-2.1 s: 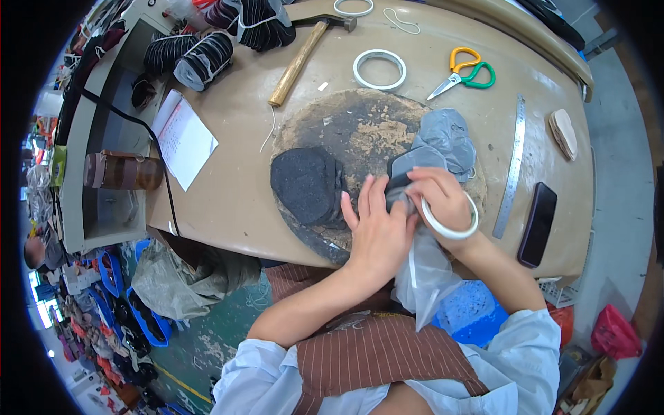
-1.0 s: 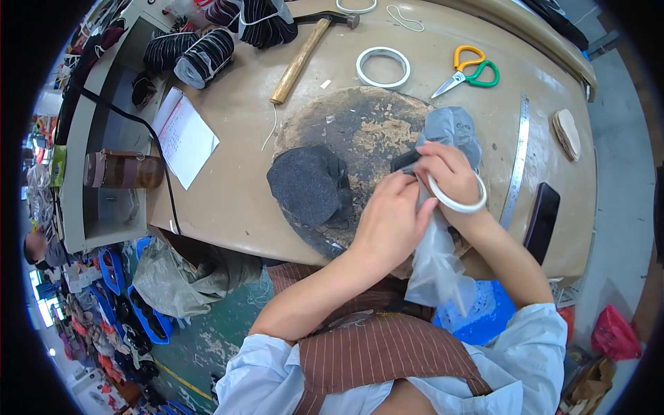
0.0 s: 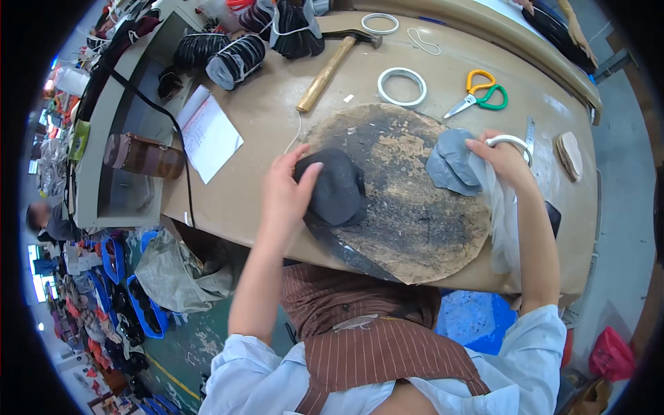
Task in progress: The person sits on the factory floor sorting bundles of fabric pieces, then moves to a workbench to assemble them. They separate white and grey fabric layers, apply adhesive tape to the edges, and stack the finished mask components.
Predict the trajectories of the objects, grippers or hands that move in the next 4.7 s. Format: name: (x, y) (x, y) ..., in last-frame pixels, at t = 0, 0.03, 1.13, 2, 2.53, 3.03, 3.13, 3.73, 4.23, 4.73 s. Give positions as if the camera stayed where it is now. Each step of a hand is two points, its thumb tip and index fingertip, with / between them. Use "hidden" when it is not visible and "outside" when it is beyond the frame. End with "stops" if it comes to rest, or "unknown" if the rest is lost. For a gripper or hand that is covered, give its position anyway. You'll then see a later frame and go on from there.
thin white tape roll: (508, 150) (506, 147) (478, 218) (474, 159) (517, 253) (469, 130) (449, 125) (444, 136) stops
taped strip of translucent backing sheets: (503, 223) (501, 218) (454, 254) (445, 250) (442, 268) (455, 240) stops
stack of dark fabric pieces: (334, 187) (333, 187) (326, 189) (326, 189) (326, 189) (335, 188) (338, 188) (327, 202) (593, 219) (595, 225)
dark fabric piece with grey backing: (454, 161) (452, 161) (447, 172) (323, 186) hidden hidden hidden hidden hidden hidden
dark fabric piece with grey backing: hidden hidden hidden (451, 183) (379, 188) (335, 184) (339, 184) hidden hidden hidden
stack of beige and white pieces: (569, 156) (569, 156) (569, 156) (569, 156) (569, 156) (569, 156) (569, 156) (569, 156) (569, 156) (560, 139)
pale pink fabric piece: hidden hidden hidden hidden hidden hidden hidden (580, 158) (580, 158) (560, 136)
left hand: (311, 163)/(304, 146) (313, 165)/(303, 146) (427, 183)/(427, 182) (459, 192)/(443, 191) (365, 151)/(378, 161) (314, 161)/(304, 148) (318, 165)/(310, 152) (291, 193)/(279, 170) (348, 199)/(351, 193) (340, 198)/(342, 192)
right hand: (471, 144)/(486, 152) (467, 148)/(482, 154) (437, 199)/(443, 194) (444, 144)/(445, 137) (469, 250)/(470, 245) (416, 152)/(458, 159) (401, 143)/(442, 148) (330, 212)/(329, 178) (593, 231)/(605, 218) (559, 150)/(570, 134)

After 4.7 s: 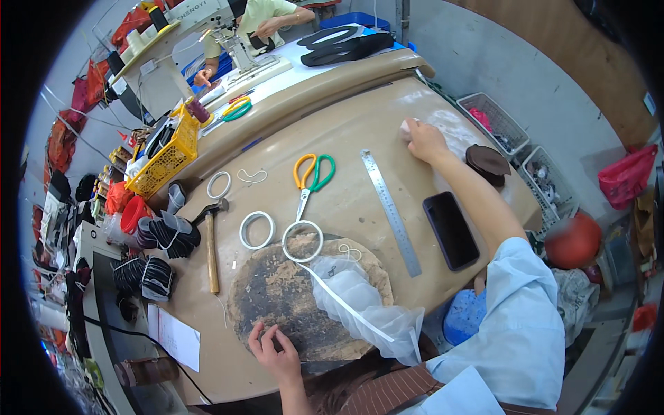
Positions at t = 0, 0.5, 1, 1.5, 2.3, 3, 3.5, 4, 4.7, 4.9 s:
stack of beige and white pieces: (409, 129) (435, 131) (436, 129) (436, 129) (427, 134) (443, 125) (438, 129) stops
pale pink fabric piece: (407, 127) (381, 139) (382, 118) (454, 111) (428, 126) (442, 121) (423, 132) hidden hidden hidden
grey and black fabric bundle marked 42: (175, 236) (175, 236) (175, 236) (175, 236) (175, 236) (175, 236) (172, 244) (213, 263) (218, 287) (218, 287)
left hand: (277, 333)/(274, 329) (278, 333)/(275, 328) (277, 331)/(275, 327) (279, 330)/(276, 326) (278, 332)/(275, 328) (286, 323)/(280, 318) (185, 219)/(150, 227) (199, 294)/(193, 276) (191, 242)/(171, 229) (190, 194)/(167, 199)
right hand: (415, 139)/(412, 116) (445, 122)/(451, 113) (391, 121)/(390, 108) (453, 112)/(451, 109) (425, 128)/(438, 127) (438, 129)/(440, 113) (431, 229)/(421, 216) (405, 305)/(399, 301) stops

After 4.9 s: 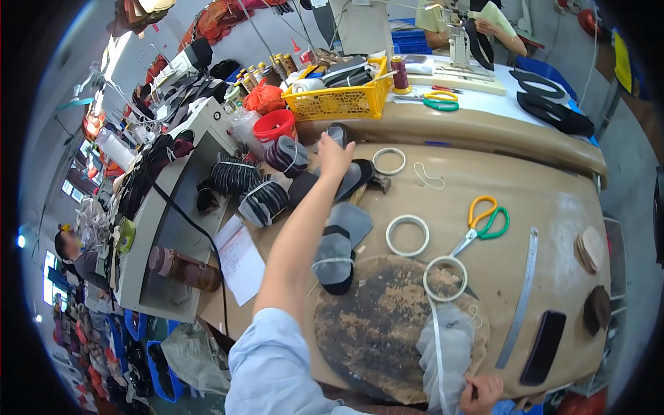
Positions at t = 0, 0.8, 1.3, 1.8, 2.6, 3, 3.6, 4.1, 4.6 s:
small tied grey and brown fabric bundle: (335, 137) (338, 211) (384, 352) (393, 353) (223, 337) (287, 313) stops
left hand: (354, 145)/(325, 133) (300, 209)/(315, 189) (366, 352)/(367, 342) (379, 352)/(375, 340) (209, 331)/(220, 316) (279, 311)/(270, 304) stops
right hand: (471, 384)/(470, 377) (471, 379)/(471, 373) (475, 378)/(476, 374) (479, 372)/(481, 367) (494, 364)/(495, 357) (498, 363)/(500, 355) (491, 364)/(498, 357) (494, 364)/(500, 357) (488, 365)/(493, 360)

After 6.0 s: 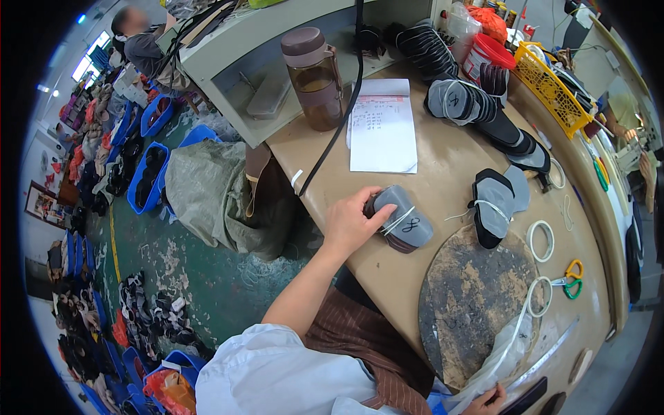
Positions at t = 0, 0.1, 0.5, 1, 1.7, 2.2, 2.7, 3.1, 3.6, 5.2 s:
small tied grey and brown fabric bundle: (399, 219) (399, 219) (400, 219) (356, 172) (361, 154) stops
grey and black fabric bundle marked 42: (493, 207) (493, 207) (493, 207) (493, 207) (493, 207) (493, 207) (497, 210) (519, 205) (521, 203) (476, 311)
white rubber band: (492, 206) (492, 206) (492, 206) (492, 206) (492, 206) (492, 206) (495, 217) (515, 210) hidden (461, 325)
left hand: (391, 208)/(379, 193) (391, 208)/(379, 193) (392, 207)/(380, 192) (329, 166)/(326, 157) (318, 150)/(322, 150) (481, 196)/(448, 164) (490, 199)/(482, 188) (516, 188)/(509, 174) (516, 208)/(513, 167) (477, 304)/(474, 276)
right hand: (494, 386)/(498, 383) (494, 386)/(497, 383) (496, 386)/(498, 383) (493, 383)/(497, 381) (490, 388)/(494, 384) (488, 386)/(492, 382) (488, 387)/(491, 383) (486, 388)/(489, 384) (505, 382)/(509, 379) (522, 295)/(540, 277)

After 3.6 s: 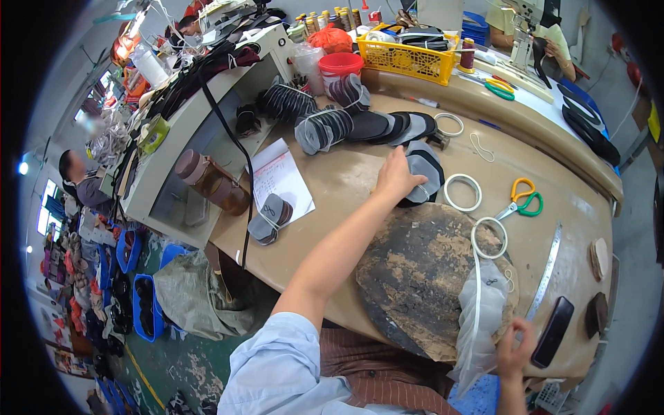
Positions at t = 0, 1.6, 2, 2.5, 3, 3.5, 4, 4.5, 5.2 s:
grey and black fabric bundle marked 42: (420, 174) (425, 287) (423, 306) (429, 316) (358, 304) (347, 295) (426, 300) (406, 303) (429, 303)
white rubber band: hidden (419, 305) (415, 312) (430, 321) (352, 314) (341, 311) (427, 319) (491, 283) (553, 233)
left hand: (424, 180)/(402, 149) (421, 281)/(405, 260) (406, 324)/(384, 285) (405, 337)/(393, 301) (376, 301)/(395, 291) (366, 283)/(386, 274) (415, 296)/(412, 282) (387, 289)/(388, 275) (407, 312)/(400, 282)
right hand: (512, 329)/(514, 324) (461, 249)/(471, 224) (448, 315)/(463, 284) (436, 331)/(449, 304) (445, 359)/(466, 332) (445, 349)/(445, 338) (428, 333)/(439, 315) (523, 302)/(539, 285) (444, 318)/(460, 289)

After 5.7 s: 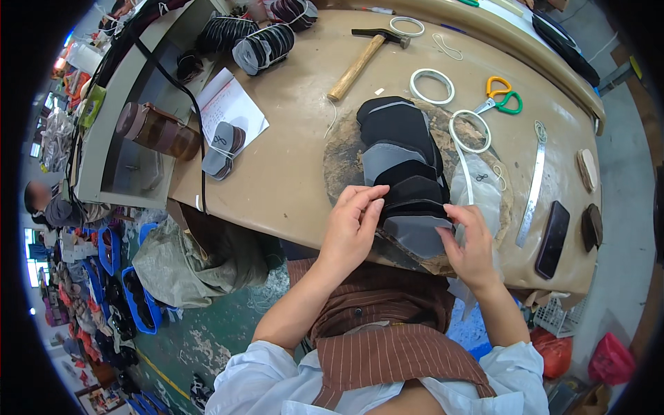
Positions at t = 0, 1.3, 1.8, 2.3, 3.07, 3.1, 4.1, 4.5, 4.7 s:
grey and black fabric bundle marked 42: (415, 216) (416, 215) (416, 243) (430, 202) (463, 127) (471, 129) (473, 194) (473, 245) (464, 268)
loose stack of black and grey fabric: (396, 133) (396, 133) (396, 133) (396, 133) (396, 133) (396, 133) (396, 133) (411, 178) (411, 189)
black hexagonal fabric piece: hidden (406, 201) (381, 202) (303, 177) (295, 178) (295, 178) hidden hidden hidden
small stack of black hexagonal pieces: hidden hidden hidden (408, 230) (408, 230) (414, 229) (290, 175) stops
left hand: (379, 203)/(385, 189) (290, 172)/(278, 158) (345, 189)/(342, 182) (272, 165)/(273, 161) (403, 229)/(387, 200) (406, 231)/(392, 201) (370, 114)/(358, 100) (436, 199)/(431, 156) (426, 228)/(414, 184)
right hand: (440, 229)/(446, 202) (438, 235)/(437, 220) (435, 250)/(431, 231) (439, 195)/(436, 176) (486, 134)/(488, 104) (497, 138)/(495, 108) (488, 174)/(475, 165) (488, 239)/(478, 223) (473, 276)/(463, 257)

